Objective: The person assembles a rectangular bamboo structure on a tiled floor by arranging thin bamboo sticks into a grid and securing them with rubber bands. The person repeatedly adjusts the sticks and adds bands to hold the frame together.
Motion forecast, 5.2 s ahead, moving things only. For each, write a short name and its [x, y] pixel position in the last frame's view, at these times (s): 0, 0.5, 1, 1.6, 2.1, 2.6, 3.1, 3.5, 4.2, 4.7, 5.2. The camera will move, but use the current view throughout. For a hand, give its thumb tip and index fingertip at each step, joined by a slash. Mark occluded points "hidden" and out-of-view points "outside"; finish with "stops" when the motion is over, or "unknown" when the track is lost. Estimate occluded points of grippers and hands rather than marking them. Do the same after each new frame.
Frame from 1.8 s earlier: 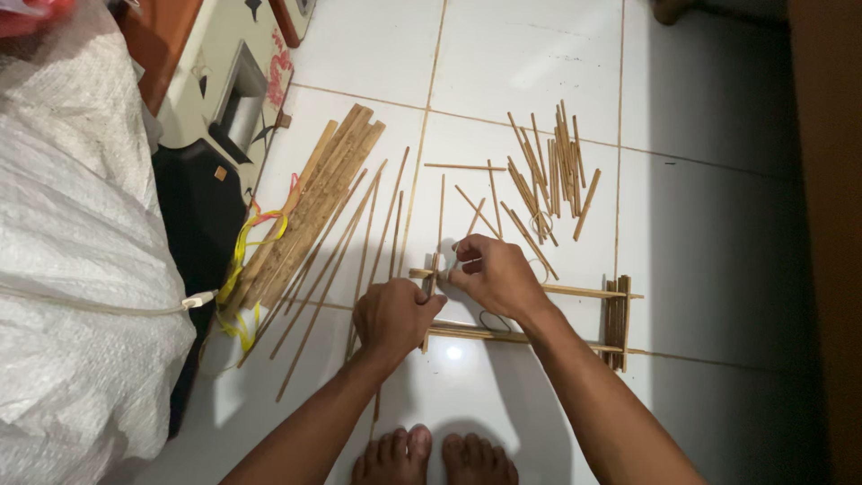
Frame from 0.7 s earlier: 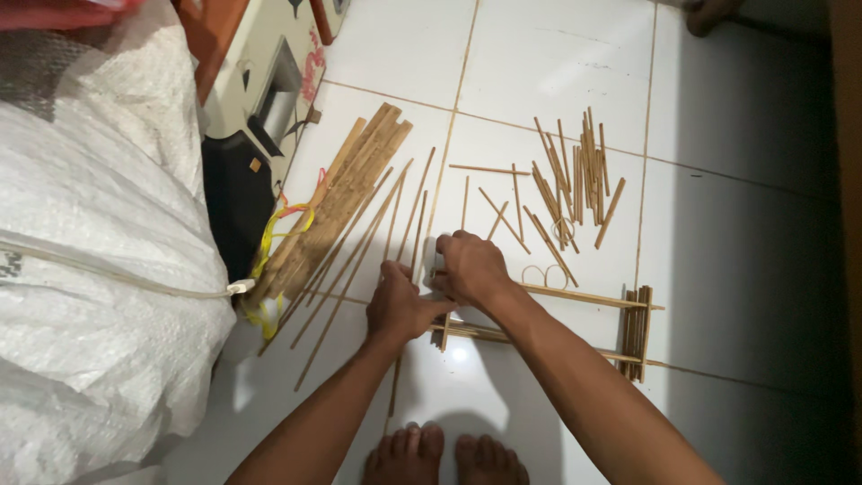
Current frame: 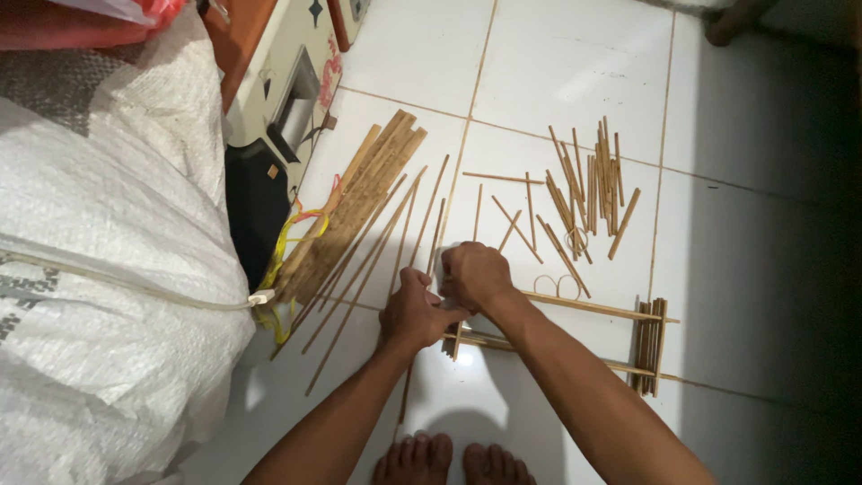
left hand: [469, 317]/[423, 284] [468, 320]/[426, 282] [466, 321]/[425, 280] [470, 319]/[429, 284] [468, 322]/[429, 278] [467, 319]/[432, 264] [470, 320]/[438, 270] [475, 316]/[438, 272] [474, 312]/[438, 274] [475, 310]/[434, 269] [473, 314]/[431, 271]

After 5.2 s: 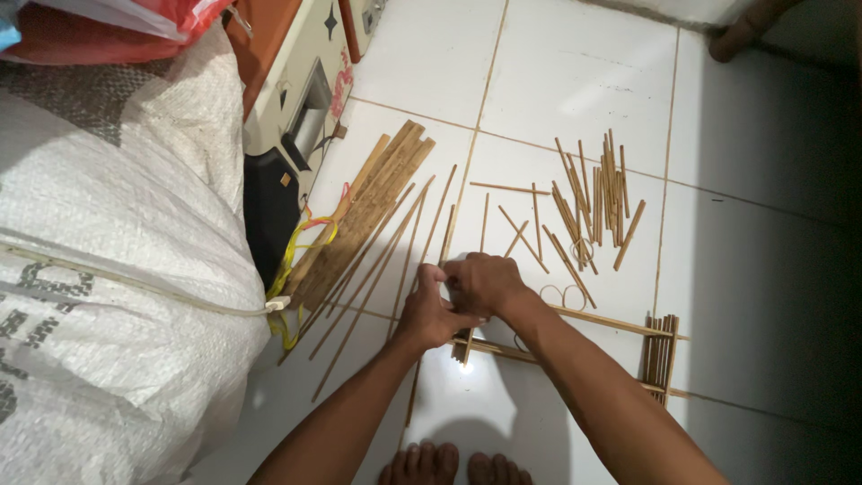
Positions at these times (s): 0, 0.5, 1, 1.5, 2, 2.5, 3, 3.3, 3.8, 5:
left hand: [482, 321]/[441, 278] [483, 325]/[451, 296] [486, 328]/[457, 316] [488, 325]/[463, 321] [490, 323]/[472, 318] [490, 322]/[474, 323] [489, 323]/[475, 319] [487, 324]/[470, 322] [488, 327]/[477, 310] [490, 326]/[468, 293]
right hand: [451, 296]/[453, 283] [455, 305]/[456, 284] [461, 304]/[463, 277] [494, 264]/[488, 262] [501, 280]/[498, 273] [491, 259]/[495, 281] [482, 279]/[489, 283] [483, 273]/[491, 276] [484, 274]/[493, 282] [482, 270]/[483, 276]

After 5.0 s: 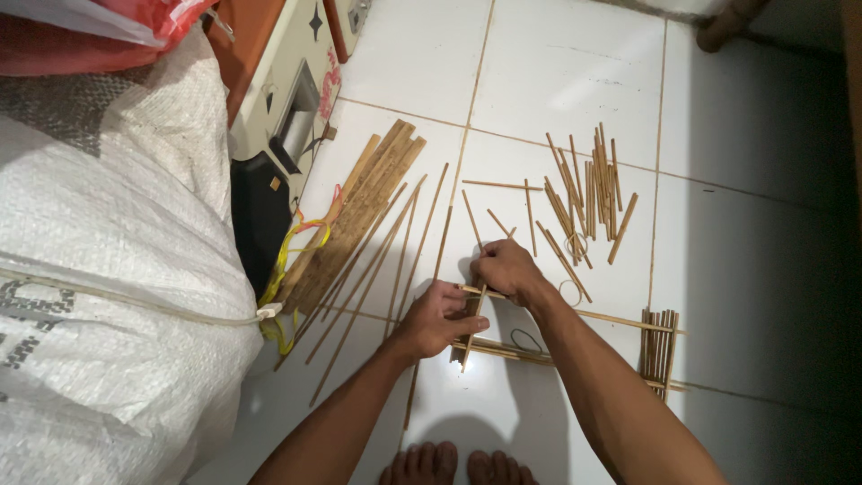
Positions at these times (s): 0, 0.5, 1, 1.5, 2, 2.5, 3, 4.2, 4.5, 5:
left hand: [486, 324]/[462, 291] [486, 319]/[451, 283] [483, 326]/[450, 274] [489, 335]/[464, 277] [492, 336]/[471, 276] [490, 332]/[469, 276] [491, 334]/[469, 278] [481, 311]/[466, 286] [482, 310]/[469, 285] [488, 310]/[471, 280]
right hand: [476, 269]/[477, 274] [476, 268]/[483, 272] [491, 262]/[488, 278] [502, 283]/[504, 295] [502, 295]/[505, 296] [503, 287]/[515, 297] [492, 290]/[492, 298] [488, 298]/[487, 290] [488, 290]/[496, 282] [514, 263]/[512, 263]

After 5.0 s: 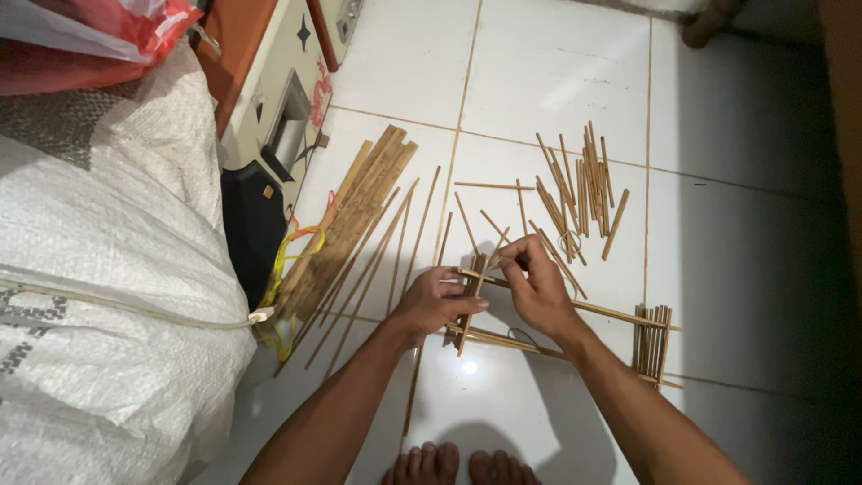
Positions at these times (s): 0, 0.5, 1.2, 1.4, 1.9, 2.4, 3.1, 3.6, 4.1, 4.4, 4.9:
left hand: [481, 306]/[465, 277] [484, 318]/[469, 278] [486, 318]/[467, 276] [486, 317]/[466, 275] [486, 317]/[468, 276] [486, 318]/[470, 279] [487, 322]/[472, 277] [487, 326]/[474, 279] [488, 327]/[475, 282] [488, 325]/[471, 268] [480, 302]/[448, 273]
right hand: [506, 259]/[504, 259] [510, 276]/[509, 278] [496, 259]/[503, 261] [501, 258]/[505, 259] [501, 258]/[508, 256] [494, 253]/[498, 255] [505, 252]/[503, 249] [490, 245]/[495, 247] [507, 273]/[519, 280] [509, 267]/[514, 273] [494, 299]/[484, 285]

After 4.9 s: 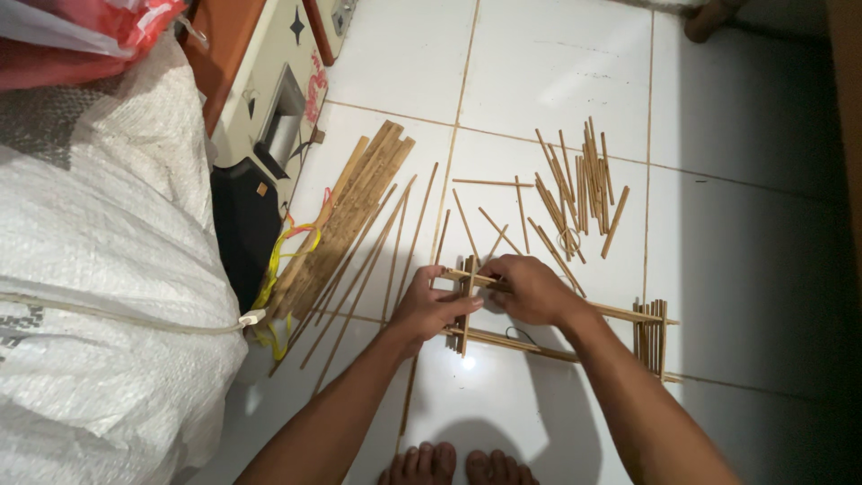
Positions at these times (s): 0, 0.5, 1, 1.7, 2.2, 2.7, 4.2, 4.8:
green rubber band: [520, 337] [520, 337] [520, 337] [520, 337] [520, 337] [520, 337] [532, 262] [564, 274]
left hand: [479, 302]/[447, 272] [479, 304]/[450, 275] [482, 301]/[438, 264] [480, 302]/[446, 271] [481, 305]/[454, 270] [480, 306]/[458, 272] [517, 254]/[522, 265] [528, 236]/[525, 246]
right hand: [493, 299]/[483, 284] [506, 331]/[493, 310] [467, 346]/[472, 336] [470, 346]/[474, 331] [483, 353]/[486, 333] [593, 270]/[591, 267] [565, 255]/[573, 245] [623, 242]/[611, 252]

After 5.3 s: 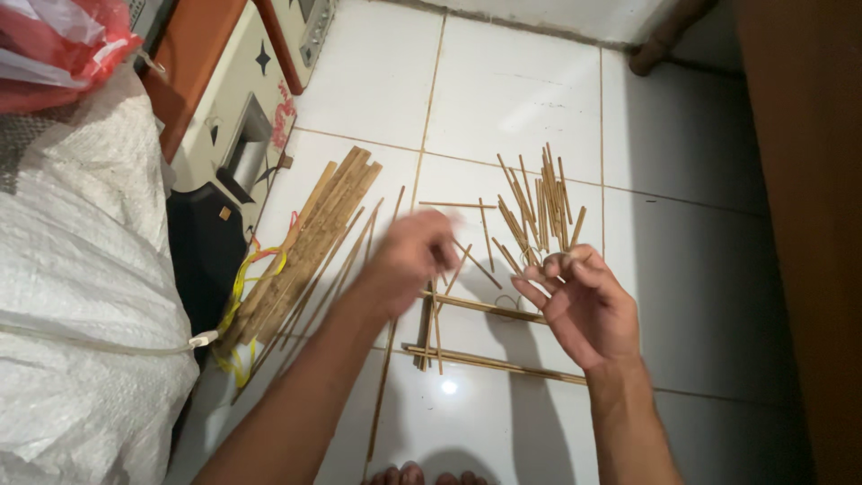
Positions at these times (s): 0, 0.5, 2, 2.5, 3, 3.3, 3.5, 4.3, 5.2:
green rubber band: [555, 267] [476, 258] [519, 319] [523, 289] [534, 302] [523, 324] [491, 281] hidden hidden
pale rubber band: hidden hidden hidden hidden [551, 276] [528, 288] [519, 287] [541, 271] [516, 281]
left hand: [453, 215]/[460, 228] [382, 165]/[385, 187] [499, 258]/[485, 282] [518, 272]/[532, 274] [502, 277]/[523, 281] [515, 296]/[526, 288] [498, 250]/[478, 236] [511, 307]/[485, 275] [521, 275]/[475, 231]
right hand: [576, 263]/[574, 269] [551, 271]/[549, 303] [584, 305]/[586, 321] [534, 277]/[515, 282] [579, 296]/[540, 245] [571, 323]/[513, 271] [557, 332]/[505, 300] [584, 308]/[542, 265] [564, 281]/[509, 306]

